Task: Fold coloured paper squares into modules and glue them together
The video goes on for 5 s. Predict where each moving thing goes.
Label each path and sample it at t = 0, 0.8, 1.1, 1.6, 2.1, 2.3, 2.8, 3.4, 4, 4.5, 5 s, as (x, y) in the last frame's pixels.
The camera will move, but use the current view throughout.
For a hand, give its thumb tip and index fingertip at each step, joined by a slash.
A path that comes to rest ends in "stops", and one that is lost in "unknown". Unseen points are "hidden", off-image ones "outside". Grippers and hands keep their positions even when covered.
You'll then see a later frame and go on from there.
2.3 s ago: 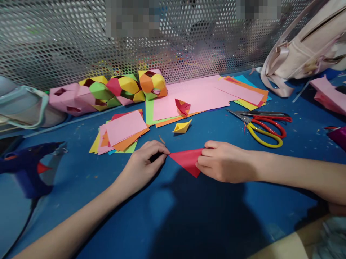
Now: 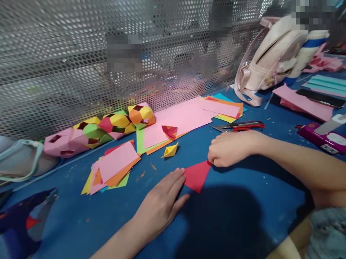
red paper square: (197, 176) (190, 190) (186, 186) (178, 177) (171, 168) (179, 158) (196, 164) (199, 174) stops
left hand: (187, 196)/(188, 177) (175, 193)/(181, 179) (172, 188)/(178, 183) (167, 179)/(167, 177) (165, 170)/(161, 168) (176, 164)/(170, 160) (184, 163)/(183, 164) (181, 169)/(190, 164) (183, 174)/(192, 168) (184, 174)/(193, 168) (188, 175)/(193, 167)
right hand: (216, 163)/(217, 168) (193, 183)/(191, 180) (185, 169)/(183, 170) (185, 166)/(179, 156) (183, 160)/(185, 144) (186, 162)/(184, 146) (200, 160)/(193, 152) (202, 165)/(195, 165) (210, 160)/(211, 165) (217, 164)/(217, 166) (210, 161)/(210, 164)

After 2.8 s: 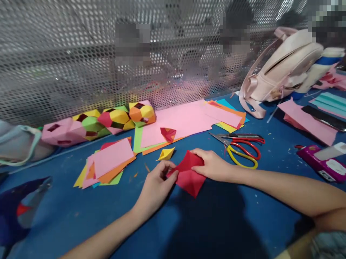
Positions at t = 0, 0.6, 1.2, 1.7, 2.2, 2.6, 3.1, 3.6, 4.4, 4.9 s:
red paper square: (189, 173) (191, 183) (193, 183) (194, 185) (193, 183) (191, 184) (192, 183) (185, 164) (187, 180) (189, 183)
left hand: (178, 171)/(176, 172) (174, 176)/(183, 172) (175, 182)/(185, 177) (176, 183)/(186, 177) (180, 184)/(186, 176) (177, 179)/(183, 173) (175, 181)/(183, 175) (171, 169)/(163, 156) (183, 178)/(182, 168) (183, 179)/(188, 173)
right hand: (194, 169)/(188, 160) (195, 175)/(189, 173) (204, 171)/(205, 175) (211, 175)/(210, 178) (204, 172)/(204, 174) (194, 174)/(191, 176) (199, 174)/(201, 176) (194, 164)/(191, 159) (191, 174)/(192, 169) (194, 172)/(190, 167)

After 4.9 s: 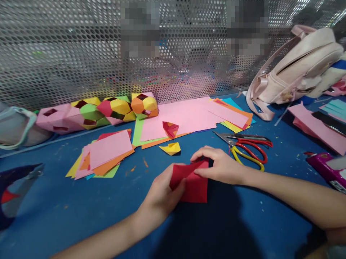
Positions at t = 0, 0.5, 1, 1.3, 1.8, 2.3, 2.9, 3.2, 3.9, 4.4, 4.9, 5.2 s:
red paper square: (190, 182) (195, 186) (196, 190) (197, 192) (199, 184) (188, 169) (187, 175) (186, 171) (187, 176) (189, 181) (192, 187) (187, 183)
left hand: (184, 177)/(189, 170) (181, 184)/(191, 178) (188, 188)/(194, 187) (189, 192)/(195, 188) (186, 185)/(194, 182) (185, 164)/(180, 162) (182, 167)/(174, 167) (182, 165)/(175, 163) (180, 165)/(179, 160) (184, 168)/(187, 164) (190, 172)/(190, 180) (189, 168)/(189, 178)
right hand: (196, 171)/(192, 164) (198, 173)/(189, 172) (199, 176)/(190, 177) (202, 175)/(194, 178) (202, 168)/(192, 162) (197, 166)/(192, 149) (195, 171)/(189, 157) (195, 165)/(193, 158) (194, 163)/(197, 164) (192, 167)/(193, 169) (189, 171)/(194, 174) (191, 175)/(195, 175)

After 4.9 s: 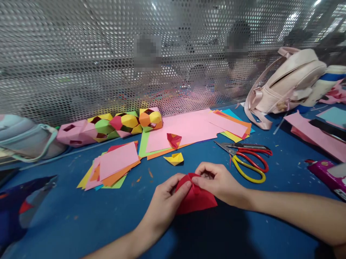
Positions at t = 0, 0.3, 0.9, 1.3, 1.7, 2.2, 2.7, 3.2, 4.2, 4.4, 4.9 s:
red paper square: (194, 196) (190, 192) (195, 193) (195, 193) (194, 196) (193, 196) (194, 196) (193, 191) (189, 188) (190, 188) (193, 193)
left hand: (192, 181)/(192, 189) (192, 178)/(191, 187) (195, 179)/(195, 186) (196, 179)/(194, 189) (192, 184)/(199, 184) (190, 185)/(199, 181) (194, 182)/(195, 185) (191, 179)/(195, 180) (191, 174)/(192, 179) (191, 175)/(193, 178) (193, 179)/(190, 187)
right hand: (192, 179)/(197, 183) (193, 184)/(197, 184) (195, 175)/(196, 181) (194, 178)/(194, 181) (197, 184)/(192, 188) (200, 185)/(192, 187) (200, 184)/(193, 186) (198, 177)/(194, 180) (196, 175)/(194, 174) (196, 171)/(194, 174) (196, 171)/(192, 179)

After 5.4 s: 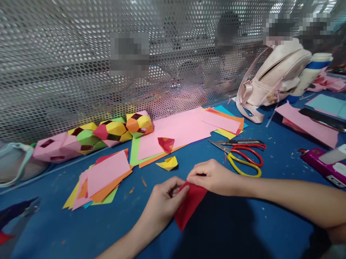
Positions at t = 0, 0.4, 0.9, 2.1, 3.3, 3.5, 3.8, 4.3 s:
red paper square: (190, 201) (190, 189) (190, 195) (188, 189) (185, 190) (188, 191) (190, 194) (189, 191)
left hand: (189, 187)/(188, 194) (187, 182)/(181, 186) (189, 185)/(181, 188) (186, 179)/(184, 184) (183, 179)/(178, 187) stops
right hand: (190, 179)/(187, 187) (191, 183)/(187, 180) (187, 187)/(182, 178) (190, 177)/(193, 174) (188, 179)/(188, 181) (188, 179)/(190, 178) (195, 178)/(191, 183) (190, 179)/(185, 180)

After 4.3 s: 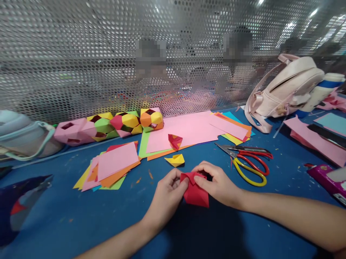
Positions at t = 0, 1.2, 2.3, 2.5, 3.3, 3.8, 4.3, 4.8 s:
red paper square: (195, 189) (194, 194) (195, 195) (196, 192) (192, 186) (192, 183) (191, 187) (193, 198)
left hand: (190, 178)/(185, 186) (190, 181)/(186, 187) (195, 180)/(188, 187) (194, 180)/(188, 186) (190, 176)/(182, 183) (189, 176)/(182, 183) (189, 176)/(182, 183) (190, 185)/(186, 186)
right hand: (196, 178)/(192, 178) (195, 178)/(191, 183) (195, 180)/(193, 181) (197, 178)/(198, 184) (204, 171)/(205, 180) (203, 173)/(200, 177) (202, 165)/(197, 170) (181, 180)/(183, 183)

